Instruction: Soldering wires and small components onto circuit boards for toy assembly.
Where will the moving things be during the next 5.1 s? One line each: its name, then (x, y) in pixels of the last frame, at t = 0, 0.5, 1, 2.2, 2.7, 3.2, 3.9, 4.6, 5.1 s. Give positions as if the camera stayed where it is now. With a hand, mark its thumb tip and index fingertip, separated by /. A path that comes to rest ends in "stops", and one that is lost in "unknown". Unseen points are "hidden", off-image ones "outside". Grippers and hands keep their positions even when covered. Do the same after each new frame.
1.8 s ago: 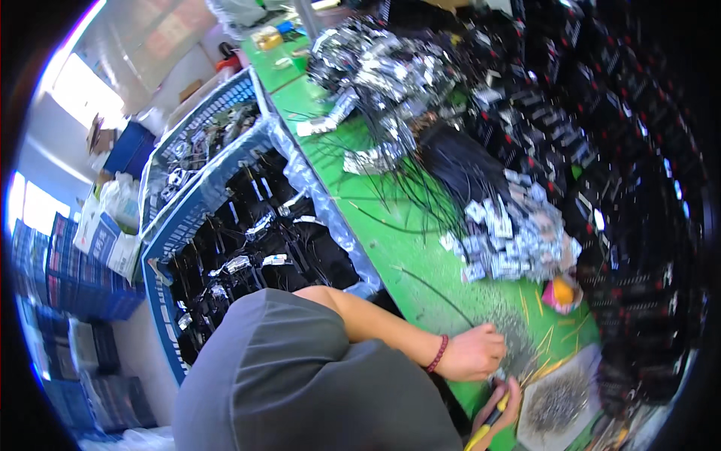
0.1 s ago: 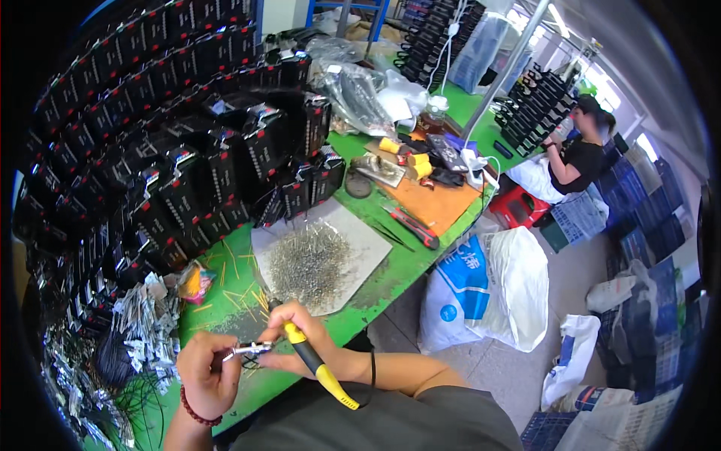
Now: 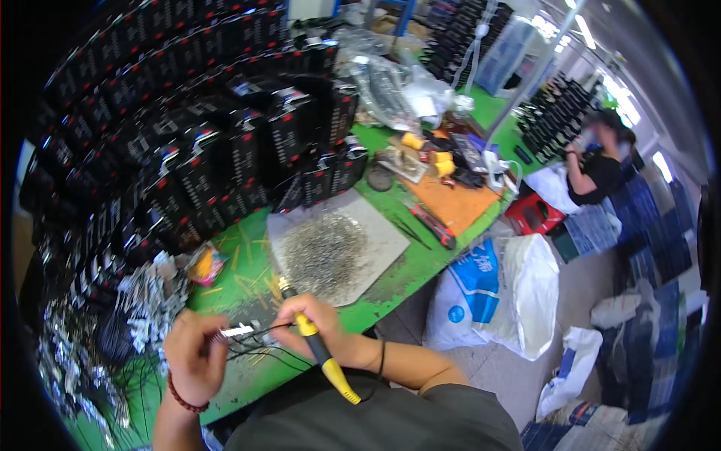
yellow and black soldering iron: (318, 347) (309, 308) (294, 354) (318, 360) (313, 341) (313, 347) (320, 346) (413, 285) (404, 271)
silver component with black wires: (238, 331) (214, 294) (202, 296) (181, 381) stops
small white circuit board: hidden (257, 345) (257, 345) (257, 345) (268, 340) stops
left hand: (211, 336)/(213, 327) (213, 309)/(207, 300) (218, 307)/(214, 300) (262, 361)/(254, 343) (269, 354)/(268, 351) (274, 351)/(270, 346) (276, 353)/(273, 350) (275, 348)/(273, 346) (275, 345)/(271, 342)
right hand: (273, 336)/(282, 314) (267, 315)/(280, 273) (254, 326)/(253, 310) (287, 349)/(281, 342) (285, 331)/(285, 320) (283, 342)/(282, 325) (287, 339)/(288, 318) (385, 272)/(378, 259) (373, 261)/(372, 256)

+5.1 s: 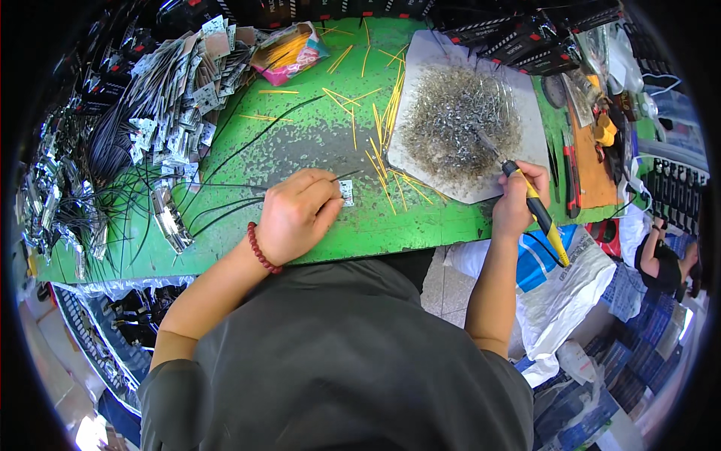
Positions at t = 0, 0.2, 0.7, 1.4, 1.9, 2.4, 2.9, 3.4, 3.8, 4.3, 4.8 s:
yellow and black soldering iron: (537, 211) (541, 204) (546, 208) (501, 220) (472, 233) (471, 234) (468, 236) (469, 241) (472, 244) (415, 218) (418, 249)
right hand: (513, 172)/(516, 166) (514, 164)/(516, 159) (518, 164)/(520, 160) (463, 202)/(457, 185) (427, 218)/(432, 207) (424, 218)/(430, 209) (422, 216)/(431, 208) (422, 217)/(430, 208) (431, 213)/(441, 202) (377, 176)/(390, 148) (374, 197)/(395, 173)

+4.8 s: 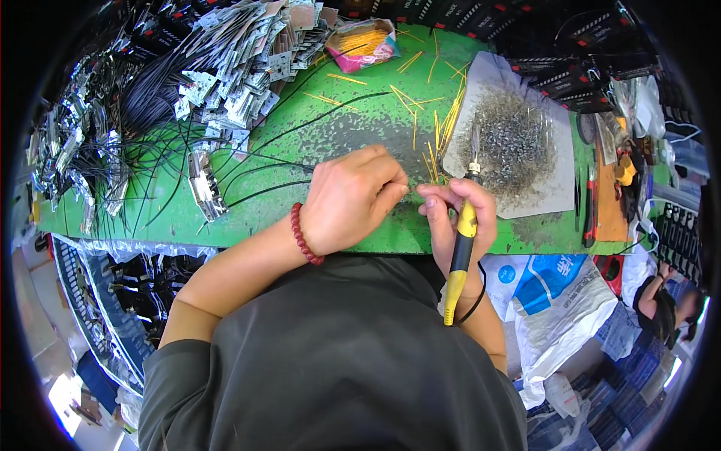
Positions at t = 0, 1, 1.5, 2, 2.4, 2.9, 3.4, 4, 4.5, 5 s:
yellow and black soldering iron: (462, 251) (499, 252) (498, 253) (498, 253) (495, 250) (503, 258) (501, 258) (499, 257) (461, 243) (465, 239)
pink box of yellow sticks: (363, 45) (363, 45) (363, 45) (363, 45) (363, 45) (363, 45) (363, 45) (370, 41) (370, 61) (370, 61)
left hand: (399, 187)/(393, 183) (390, 185)/(385, 185) (391, 185)/(385, 185) (393, 181)/(382, 185) (393, 181)/(382, 185) (391, 181)/(383, 183) (355, 104)/(347, 97) (364, 58)/(354, 52) (386, 198)/(386, 190) (382, 202)/(387, 193)
right hand: (428, 197)/(452, 178) (459, 223)/(468, 216) (459, 224)/(468, 217) (458, 223)/(468, 217) (453, 222)/(463, 215) (472, 225)/(479, 217) (472, 227)/(479, 218) (471, 225)/(477, 217) (418, 201)/(443, 174) (422, 194)/(448, 165)

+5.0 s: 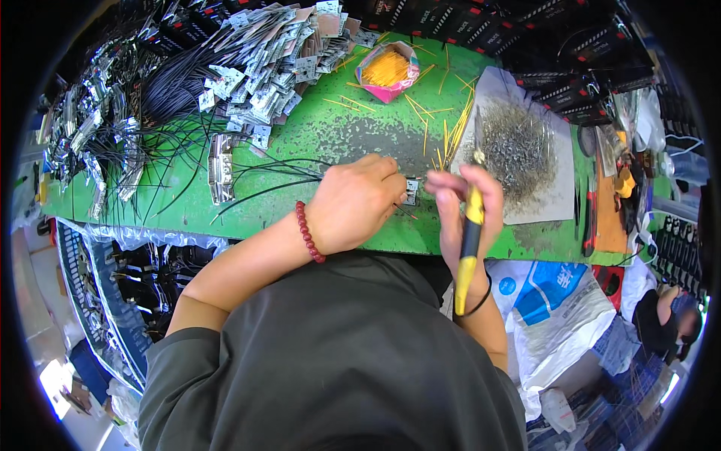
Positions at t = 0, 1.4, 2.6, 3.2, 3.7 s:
yellow and black soldering iron: (470, 238) (453, 232) (573, 243) (571, 235) (514, 256)
right hand: (431, 195)/(456, 168) (429, 201)/(426, 178) (563, 201)/(563, 194) (557, 198)/(559, 194) (479, 237)/(483, 227)

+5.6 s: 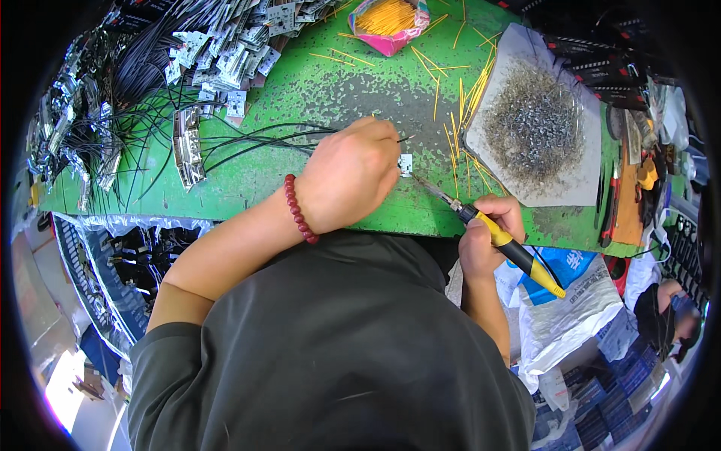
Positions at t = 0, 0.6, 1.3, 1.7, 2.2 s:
yellow and black soldering iron: (514, 251) (517, 250) (448, 171) (449, 208) (461, 216)
right hand: (471, 217)/(481, 208) (477, 219)/(483, 207) (419, 135)/(427, 102) (419, 169)/(430, 143) (426, 171)/(444, 146)

